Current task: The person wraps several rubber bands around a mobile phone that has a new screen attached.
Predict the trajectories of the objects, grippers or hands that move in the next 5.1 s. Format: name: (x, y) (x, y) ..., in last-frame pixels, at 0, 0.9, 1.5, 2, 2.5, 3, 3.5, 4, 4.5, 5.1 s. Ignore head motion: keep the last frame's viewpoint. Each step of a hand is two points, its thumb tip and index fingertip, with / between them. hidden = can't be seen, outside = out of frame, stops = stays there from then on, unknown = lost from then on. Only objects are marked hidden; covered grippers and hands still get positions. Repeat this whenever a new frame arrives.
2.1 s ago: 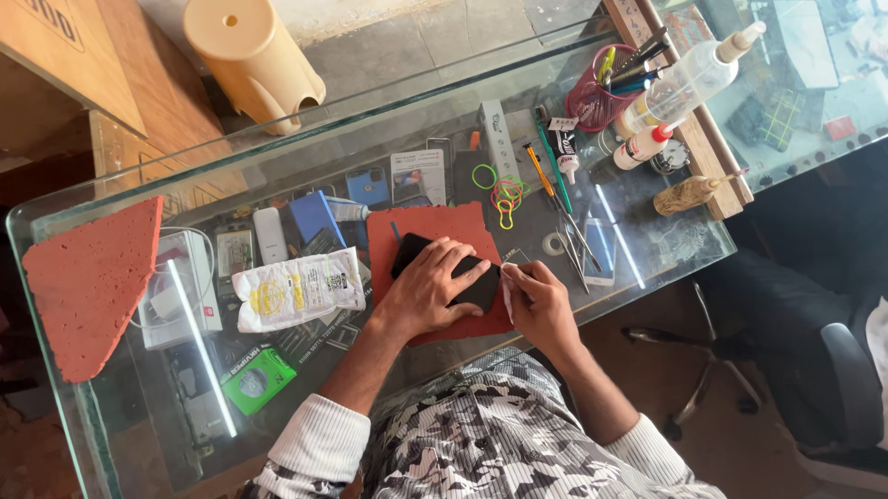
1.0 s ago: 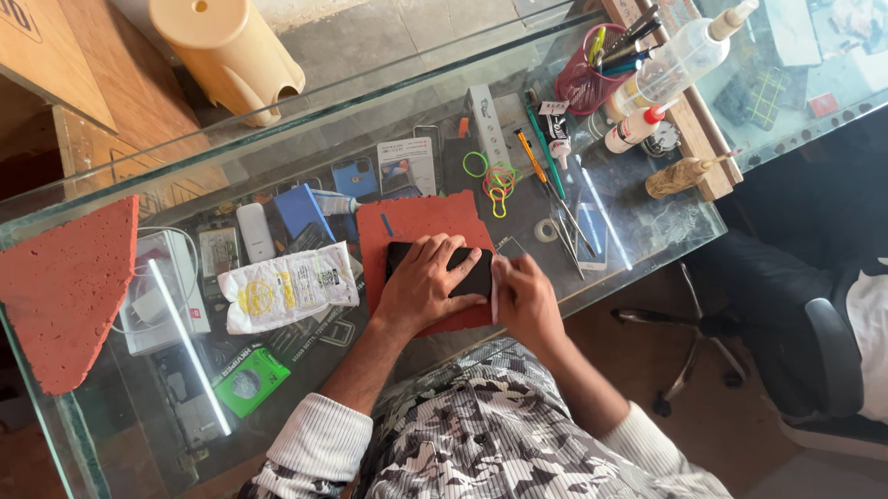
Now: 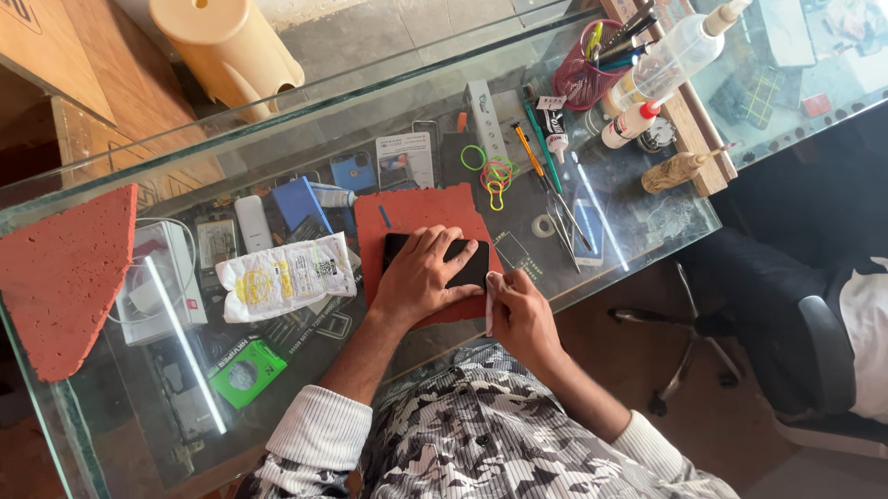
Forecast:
small pinkish-white cleaning cloth: (491, 301) (493, 273) (491, 271) (491, 288) (493, 297) (492, 266) (502, 299) (493, 280) (491, 267) (516, 286)
right hand: (496, 292)/(489, 276) (494, 256)/(491, 258) (494, 263)/(487, 247) (495, 280)/(486, 264) (498, 286)/(488, 265) (501, 261)/(489, 241) (505, 291)/(494, 275) (498, 270)/(487, 254) (498, 256)/(488, 240) (523, 275)/(514, 254)

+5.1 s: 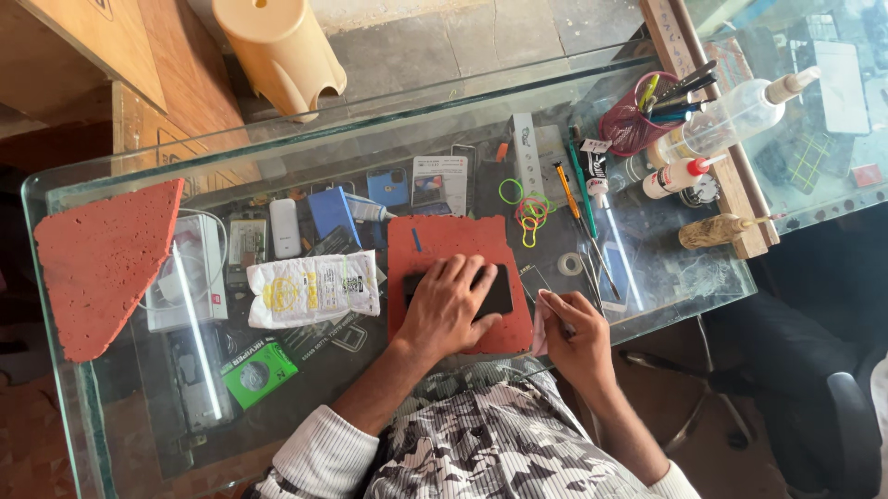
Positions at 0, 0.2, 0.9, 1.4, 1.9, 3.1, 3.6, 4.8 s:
black smartphone: (458, 294) (448, 287) (450, 297) (453, 297) (453, 301) (443, 298) stops
small pinkish-white cleaning cloth: (540, 323) (528, 305) (488, 280) (486, 269) (483, 261) (509, 288) (469, 276) (471, 309)
left hand: (498, 321)/(487, 264) (494, 296)/(452, 249) (480, 308)/(467, 242) (479, 310)/(474, 243) (488, 309)/(470, 244) (476, 288)/(435, 237) (451, 280)/(457, 245) (446, 279)/(456, 251)
right hand: (548, 312)/(541, 291) (538, 298)/(527, 275) (493, 280)/(485, 262) (497, 280)/(485, 259) (497, 272)/(482, 258) (513, 287)/(500, 274) (478, 271)/(467, 246) (479, 303)/(466, 288)

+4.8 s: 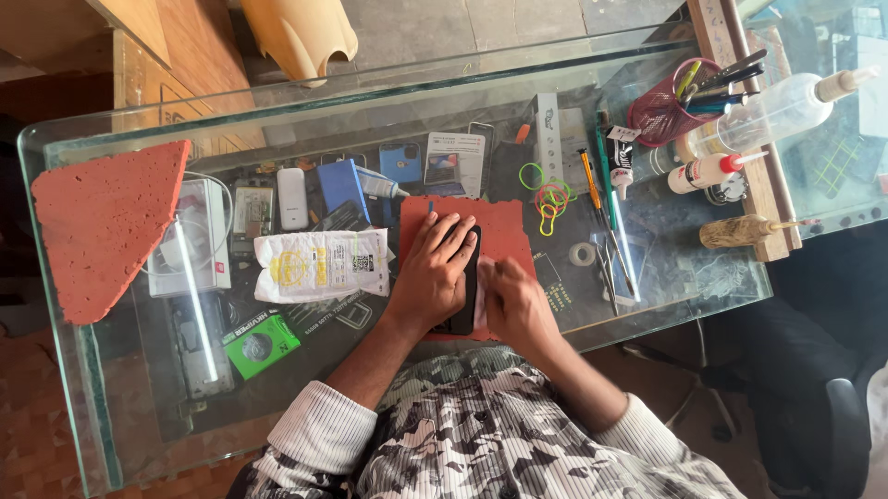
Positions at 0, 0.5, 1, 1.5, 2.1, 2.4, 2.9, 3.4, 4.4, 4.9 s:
small pinkish-white cleaning cloth: (481, 294) (481, 329) (480, 315) (483, 271) (485, 268) (485, 289) (483, 319) (484, 302) (483, 254) (509, 281)
left hand: (459, 261)/(471, 233) (455, 258)/(472, 231) (456, 259)/(472, 232) (461, 259)/(475, 230) (464, 260)/(476, 230) (460, 257)/(474, 231) (458, 258)/(471, 229) (460, 260)/(472, 231) (458, 260)/(461, 224) (480, 229)/(476, 219)
right hand: (490, 288)/(478, 272) (490, 327)/(477, 304) (485, 305)/(483, 308) (493, 268)/(481, 245) (495, 261)/(481, 238) (497, 286)/(483, 262) (487, 306)/(477, 288) (492, 298)/(480, 274) (494, 243)/(480, 222) (516, 268)/(506, 249)

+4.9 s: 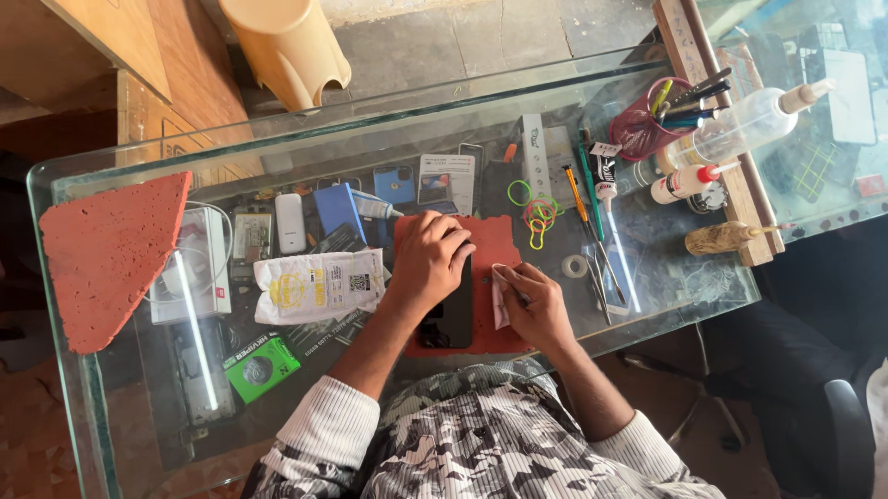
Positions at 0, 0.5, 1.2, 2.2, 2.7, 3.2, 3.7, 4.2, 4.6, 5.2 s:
small pinkish-white cleaning cloth: (499, 297) (494, 296) (476, 285) (475, 356) (472, 359) (525, 324) (503, 305) (482, 309) (487, 324) (491, 327)
left hand: (470, 248)/(465, 238) (465, 209)/(455, 214) (446, 266)/(450, 236) (446, 266)/(454, 237) (478, 277)/(453, 239) (459, 257)/(437, 231) (464, 285)/(462, 270) (461, 273)/(457, 266) stops
right hand: (506, 284)/(495, 266) (501, 283)/(490, 264) (481, 278)/(475, 258) (477, 347)/(469, 342) (474, 346)/(477, 351) (520, 306)/(511, 298) (488, 301)/(493, 294) (486, 312)/(475, 298) (488, 318)/(476, 304) (490, 326)/(476, 310)

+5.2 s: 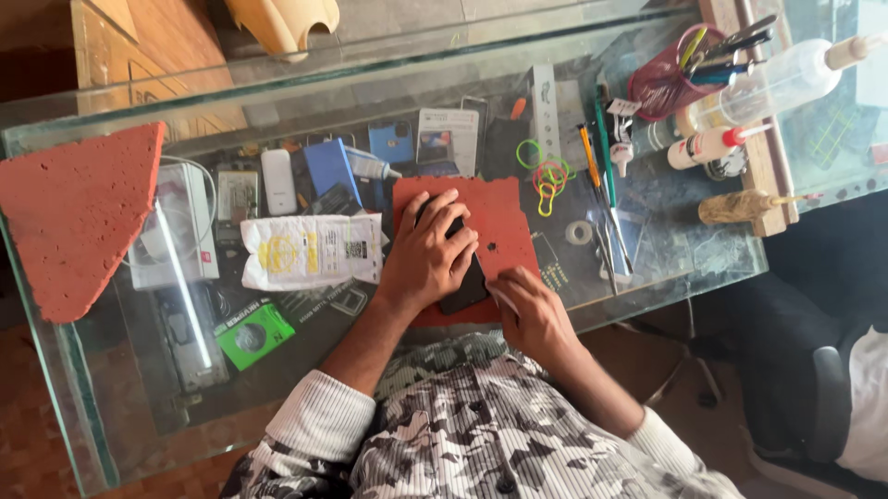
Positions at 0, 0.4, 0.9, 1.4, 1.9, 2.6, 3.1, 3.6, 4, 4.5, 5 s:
black smartphone: (451, 258) (451, 257) (450, 256) (449, 258) (452, 257) (457, 258) (455, 256) (452, 255) (455, 255) (467, 252) (470, 255)
small pinkish-white cleaning cloth: (502, 298) (500, 301) (491, 274) (495, 297) (505, 296) (477, 222) (472, 208) (503, 301) (503, 295) (498, 272) (502, 280)
left hand: (473, 242)/(468, 236) (474, 244)/(469, 237) (472, 243)/(467, 238) (466, 240)/(463, 213) (460, 233)/(457, 201) (457, 235)/(449, 190) (459, 233)/(451, 186) (461, 229)/(450, 186) (463, 228)/(455, 185) (472, 227)/(471, 183) (475, 229)/(471, 187)
right hand: (501, 297)/(488, 279) (500, 300)/(487, 284) (497, 283)/(484, 267) (500, 299)/(487, 283) (497, 288)/(489, 278) (477, 221)/(469, 209) (474, 212)/(460, 197) (502, 298)/(493, 285) (508, 302)/(492, 281) (503, 286)/(495, 266) (506, 293)/(500, 276)

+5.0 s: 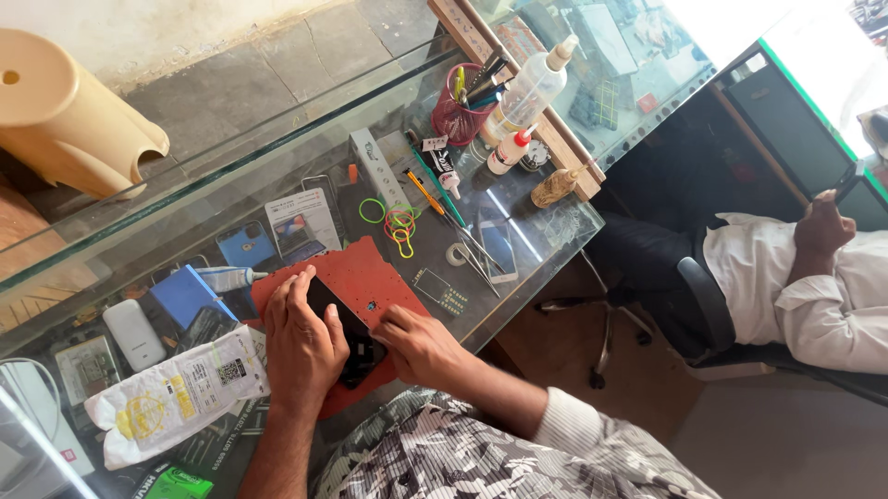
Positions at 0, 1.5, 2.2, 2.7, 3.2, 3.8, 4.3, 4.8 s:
small pinkish-white cleaning cloth: (379, 337) (435, 339) (410, 327) (393, 306) (397, 322) (392, 308) stops
left hand: (330, 305)/(304, 273) (345, 406)/(356, 318) (395, 346)/(357, 302) (391, 342)/(354, 298) (391, 343)/(354, 300) (390, 341)/(352, 299) (393, 343)/(360, 298) (393, 335)/(368, 294)
right hand: (389, 346)/(374, 334) (422, 321)/(412, 324) (403, 312)/(396, 303) (393, 307)/(381, 294) (396, 319)/(382, 306) (392, 307)/(381, 297) stops

